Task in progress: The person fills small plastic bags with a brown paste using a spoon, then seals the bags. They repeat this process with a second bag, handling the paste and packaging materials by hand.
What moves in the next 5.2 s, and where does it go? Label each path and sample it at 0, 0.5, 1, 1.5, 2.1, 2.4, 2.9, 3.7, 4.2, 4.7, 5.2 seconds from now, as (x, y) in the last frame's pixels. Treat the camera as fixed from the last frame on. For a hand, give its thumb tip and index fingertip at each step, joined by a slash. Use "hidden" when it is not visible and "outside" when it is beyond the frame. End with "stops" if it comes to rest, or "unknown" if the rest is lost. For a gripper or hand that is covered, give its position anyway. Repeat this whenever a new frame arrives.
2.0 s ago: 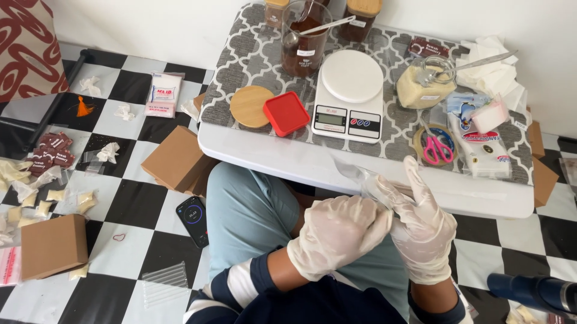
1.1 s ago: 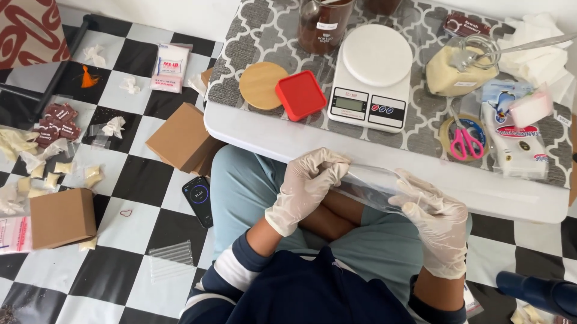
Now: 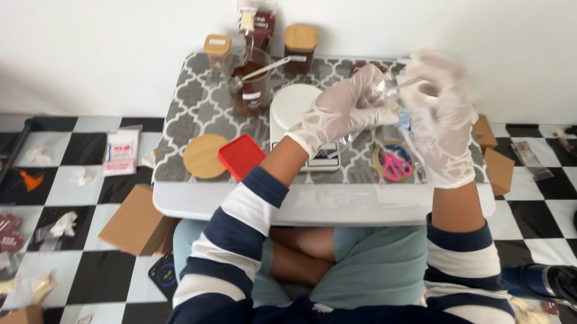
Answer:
small clear plastic bag: (377, 97) (360, 82) (357, 84) (295, 58) (203, 58) (212, 69) (208, 68) (213, 67) (222, 63) (234, 72) (235, 69)
metal measuring scoop: (260, 71) (260, 71) (260, 71) (262, 72) (265, 73) (256, 69) (270, 75) (275, 74) (261, 71) (275, 62) (273, 62)
long steel spoon: (408, 84) (399, 77) (405, 79) (402, 77) stops
left hand: (396, 115)/(386, 72) (379, 89)/(364, 80) (374, 93)/(367, 77) (316, 65)/(302, 43) (214, 56)/(207, 43) (226, 73)/(219, 53) (226, 76)/(217, 61) (229, 74)/(217, 52) (241, 75)/(224, 41) (256, 90)/(239, 49) (249, 86)/(240, 54)
right hand: (408, 93)/(420, 70) (423, 54)/(408, 65) (418, 60)/(401, 73) (366, 54)/(368, 47) (268, 45)/(264, 55) (260, 65)/(261, 68) (280, 44)/(272, 53) (294, 35)/(285, 50) (257, 60)/(253, 49) (246, 82)/(240, 72) (238, 83)/(231, 72)

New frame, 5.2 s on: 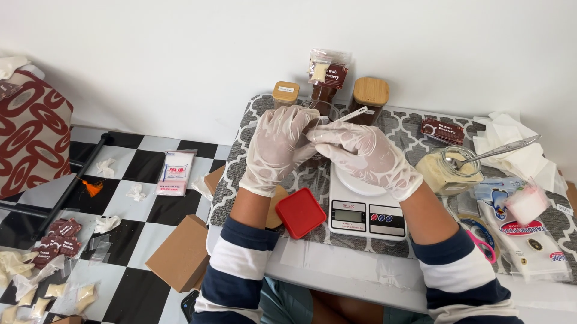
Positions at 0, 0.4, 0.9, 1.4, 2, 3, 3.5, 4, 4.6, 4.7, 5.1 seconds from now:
small clear plastic bag: (311, 131) (309, 130) (290, 122) (283, 117) (288, 120) (295, 122) (296, 122) (297, 124) (303, 127) (304, 128) (295, 130)
metal measuring scoop: (344, 118) (345, 118) (340, 119) (334, 114) (340, 106) (338, 106) (331, 108) (331, 110) (329, 112) (330, 112) (327, 120)
left hand: (321, 145)/(318, 116) (321, 137)/(314, 122) (304, 128)/(294, 104) (303, 127)/(283, 98) (306, 128)/(290, 105) (314, 133)/(295, 110) (313, 133)/(290, 107) (316, 134)/(292, 104) (319, 135)/(299, 102) (321, 139)/(301, 100) (313, 137)/(303, 104)
right hand: (314, 146)/(308, 134) (317, 150)/(312, 131) (362, 98)/(371, 88) (358, 97)/(351, 103) (376, 96)/(365, 98) (374, 92)/(368, 96) (366, 93)/(356, 98) (366, 94)/(356, 100) (364, 96)/(353, 104) (367, 96)/(355, 102) (355, 104)/(344, 110)

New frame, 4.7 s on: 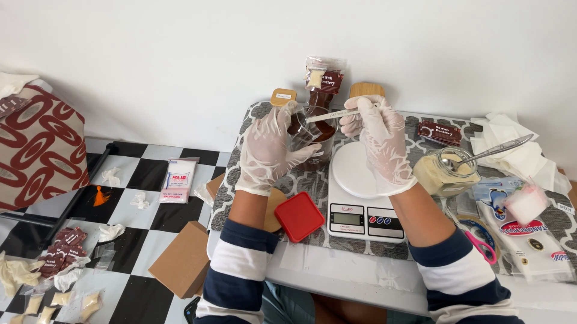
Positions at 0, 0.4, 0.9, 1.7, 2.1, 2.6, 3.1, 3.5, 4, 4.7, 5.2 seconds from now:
small clear plastic bag: (301, 133) (293, 136) (290, 141) (288, 143) (289, 140) (287, 138) (289, 137) (287, 128) stops
metal measuring scoop: (326, 117) (323, 125) (314, 136) (310, 143) (317, 133) (317, 129) (321, 121) (337, 102) (321, 131) (334, 123) (345, 106)
left hand: (318, 144)/(298, 107) (311, 142)/(300, 110) (311, 146)/(304, 124) (313, 151)/(304, 129) (312, 148)/(305, 129) (310, 140)/(303, 126) (304, 117)/(305, 112) (311, 134)/(296, 114) (300, 129)/(289, 109) (302, 134)/(288, 106) (305, 132)/(283, 110)
right hand: (361, 100)/(351, 107) (349, 109)/(339, 115) (333, 134)/(331, 139) (336, 139)/(329, 143) (341, 127)/(337, 133) (346, 119)/(340, 125) (349, 113)/(342, 118) (377, 90)/(364, 92) (324, 121)/(322, 125) (366, 107)/(355, 110) (385, 94)/(374, 96)

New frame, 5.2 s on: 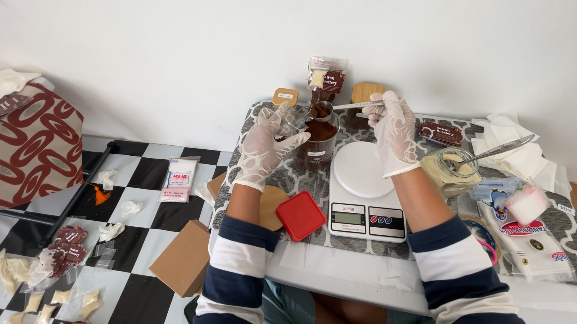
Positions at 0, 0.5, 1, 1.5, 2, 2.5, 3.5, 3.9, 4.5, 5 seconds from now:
metal measuring scoop: (346, 106) (337, 110) (324, 116) (311, 130) (317, 120) (341, 108) (331, 129) (338, 121) (338, 106) (326, 116)
left hand: (307, 132)/(285, 109) (312, 143)/(285, 98) (313, 140)/(291, 107) (306, 135)/(292, 111) (310, 137)/(297, 115) (302, 129)/(290, 113) (302, 130)/(290, 116) (301, 131)/(281, 102) (315, 142)/(283, 99) (315, 139)/(287, 96)
right hand: (387, 94)/(375, 96) (374, 94)/(366, 99) (353, 104)/(343, 109) (328, 128)/(326, 128) (350, 111)/(341, 114) (372, 93)/(360, 98) (343, 109)/(333, 118) (369, 107)/(359, 110) (379, 91)/(369, 93) (359, 102)/(347, 106)

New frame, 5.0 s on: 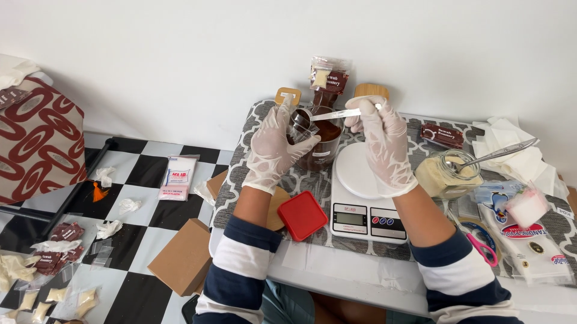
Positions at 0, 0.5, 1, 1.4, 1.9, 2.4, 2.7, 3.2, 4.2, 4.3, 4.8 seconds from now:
small clear plastic bag: (299, 131) (290, 126) (289, 125) (289, 123) (286, 124) (269, 120) (276, 122) (297, 126) (306, 130) stops
metal measuring scoop: (330, 115) (317, 120) (320, 111) (343, 115) (340, 130) (341, 125) (342, 122) (350, 108) (343, 107) (342, 109) (327, 120)
left hand: (318, 138)/(290, 95) (314, 128)/(296, 108) (315, 127)/(297, 106) (310, 127)/(294, 102) (302, 129)/(289, 96) (288, 110)/(273, 107) (297, 112)/(282, 105) (315, 132)/(290, 102) (323, 140)/(293, 101) (323, 139)/(292, 99) (323, 137)/(300, 111)
right hand: (363, 102)/(351, 105) (335, 124)/(332, 123) (353, 109)/(342, 108) (368, 96)/(358, 100) (353, 109)/(346, 117) (366, 98)/(354, 106) (370, 97)/(358, 104) (394, 87)/(379, 96) (378, 94)/(365, 101) (374, 97)/(362, 103) (345, 116)/(338, 123)

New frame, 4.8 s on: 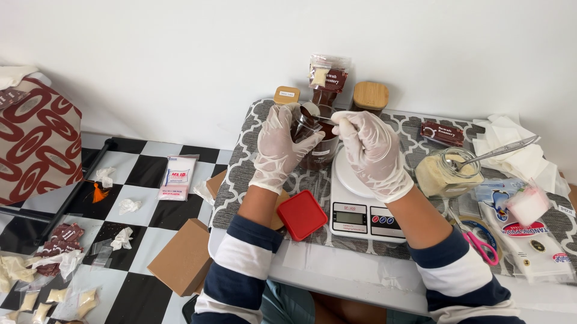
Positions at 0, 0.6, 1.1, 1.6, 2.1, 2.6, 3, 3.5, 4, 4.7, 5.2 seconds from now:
small clear plastic bag: (303, 128) (298, 127) (298, 125) (275, 116) (265, 118) (282, 132) (326, 196) (348, 262) (348, 265) (355, 271) (345, 270)
metal measuring scoop: (325, 120) (311, 122) (312, 122) (352, 93) (342, 113) (334, 131) stops
left hand: (322, 136)/(299, 110) (318, 129)/(297, 111) (319, 129)/(298, 109) (295, 113)/(273, 92) (279, 114)/(265, 105) (281, 99)/(275, 94) (337, 172)/(333, 164) (366, 253)/(365, 237) (355, 253)/(352, 231) (347, 231)/(352, 223) (350, 232)/(354, 226)
right hand: (343, 115)/(336, 122) (325, 134)/(326, 134) (326, 131)/(327, 132) (394, 88)/(380, 88) (364, 98)/(355, 101) (347, 114)/(356, 106) (332, 202)/(319, 193) (349, 260)/(335, 240) (354, 281)/(347, 252) (376, 306)/(372, 289) (360, 305)/(356, 286)

